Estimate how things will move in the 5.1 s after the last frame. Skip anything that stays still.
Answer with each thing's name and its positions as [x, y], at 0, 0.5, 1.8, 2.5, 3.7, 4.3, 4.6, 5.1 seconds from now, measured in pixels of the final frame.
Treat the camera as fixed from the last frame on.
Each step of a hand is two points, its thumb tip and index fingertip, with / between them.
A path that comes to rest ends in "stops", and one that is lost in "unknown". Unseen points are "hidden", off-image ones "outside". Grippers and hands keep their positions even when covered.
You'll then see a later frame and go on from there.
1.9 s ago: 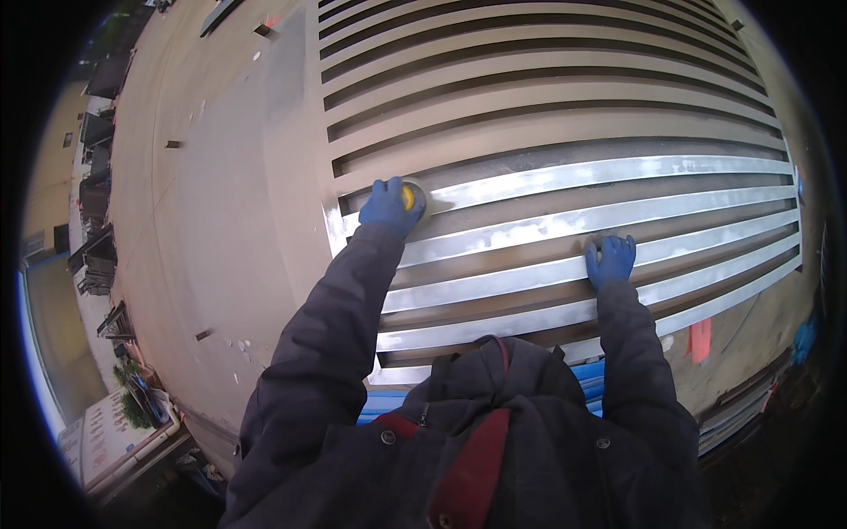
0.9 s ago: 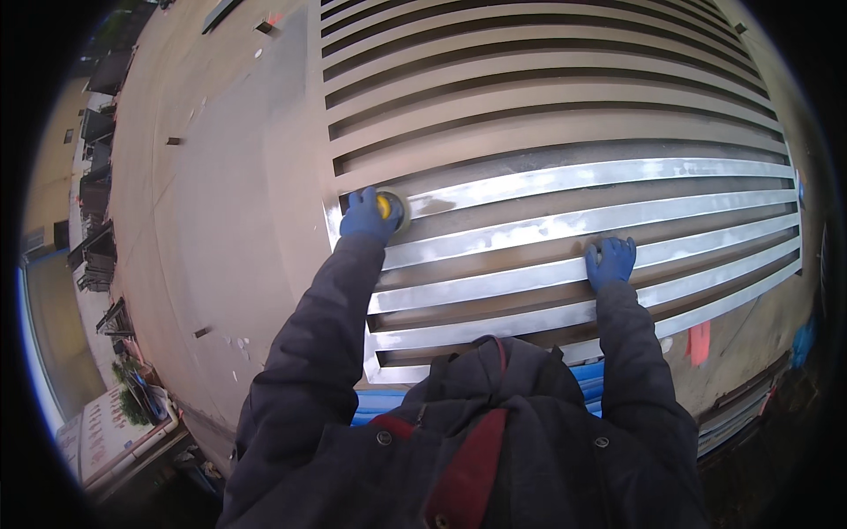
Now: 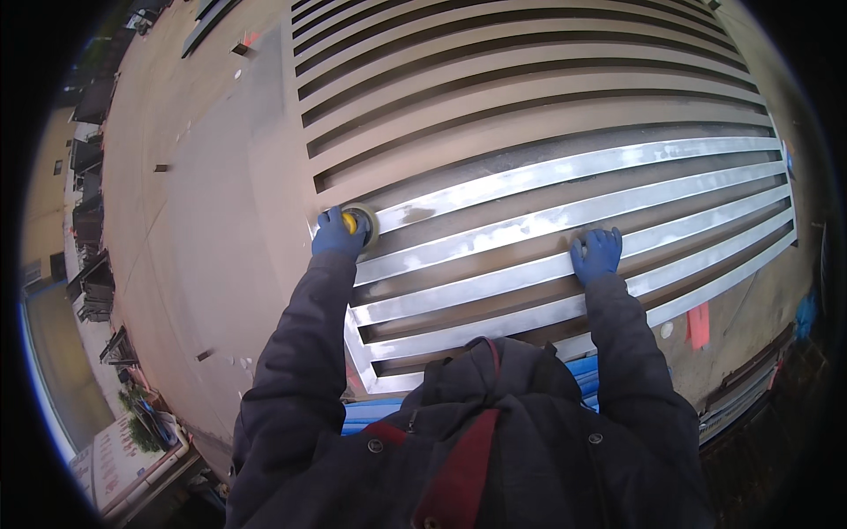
yellow and silver pneumatic sander: [353, 225] [375, 220] [423, 209] [384, 220] [387, 220] [445, 193] [406, 207] [402, 200]
left hand: [370, 221]/[343, 207] [392, 216]/[365, 198] [430, 214]/[412, 194] [400, 220]/[377, 201] [400, 223]/[380, 203] [450, 204]/[433, 170] [419, 214]/[380, 176] [417, 207]/[377, 179]

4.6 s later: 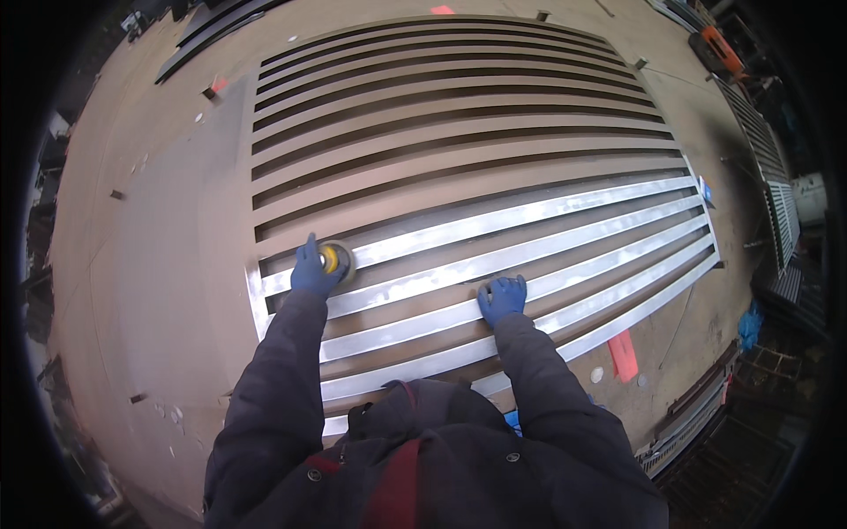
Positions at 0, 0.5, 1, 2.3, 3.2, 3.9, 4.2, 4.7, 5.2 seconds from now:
yellow and silver pneumatic sander: [332, 262] [329, 257] [350, 253] [336, 267] [270, 271] [276, 239] [267, 235] [254, 221] [254, 215]
yellowish air hose: hidden hidden hidden [319, 358] [238, 345] [268, 338] [250, 325] [243, 313] [250, 313]
left hand: [343, 269]/[312, 233] [342, 263]/[310, 235] [355, 263]/[328, 232] [314, 398]/[292, 382] [248, 394]/[251, 390] [270, 393]/[270, 391] [255, 379]/[253, 376] [272, 394]/[288, 397] [278, 390]/[293, 386]
right hand: [482, 290]/[489, 289] [474, 287]/[482, 288] [467, 279]/[474, 277] [349, 271]/[326, 257] [274, 280]/[266, 261] [279, 250]/[270, 227] [264, 248]/[265, 223] [249, 234]/[255, 210] [251, 229]/[254, 207]

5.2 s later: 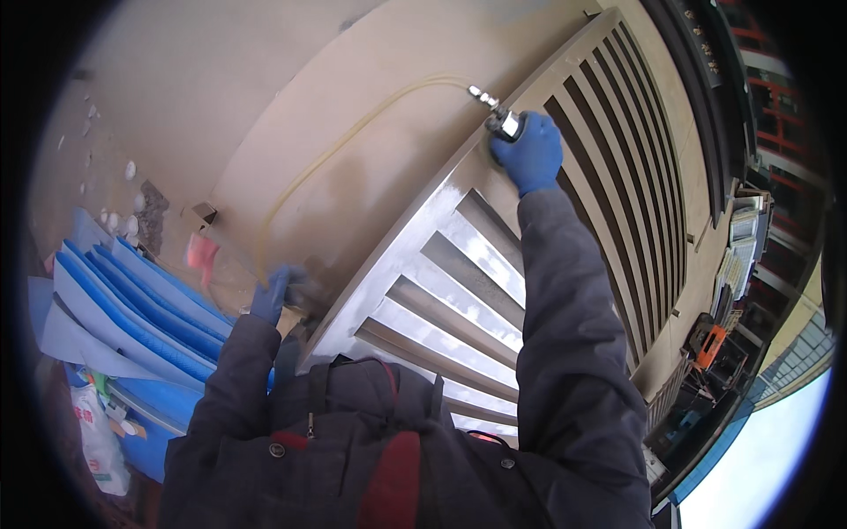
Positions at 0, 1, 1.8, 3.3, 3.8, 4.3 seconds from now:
yellow and silver pneumatic sander: [510, 130] [471, 167] [493, 129] [492, 125] [529, 124] [508, 137]
yellowish air hose: [331, 149] [310, 190] [340, 175] [344, 172] [383, 177] [362, 179]
left hand: [281, 269]/[297, 274] [320, 312]/[334, 314] [322, 317]/[327, 317] stops
right hand: [487, 130]/[518, 126] [457, 158]/[488, 148] [478, 126]/[509, 121] [486, 112]/[512, 104] [509, 124]/[534, 122] [505, 131]/[527, 124]

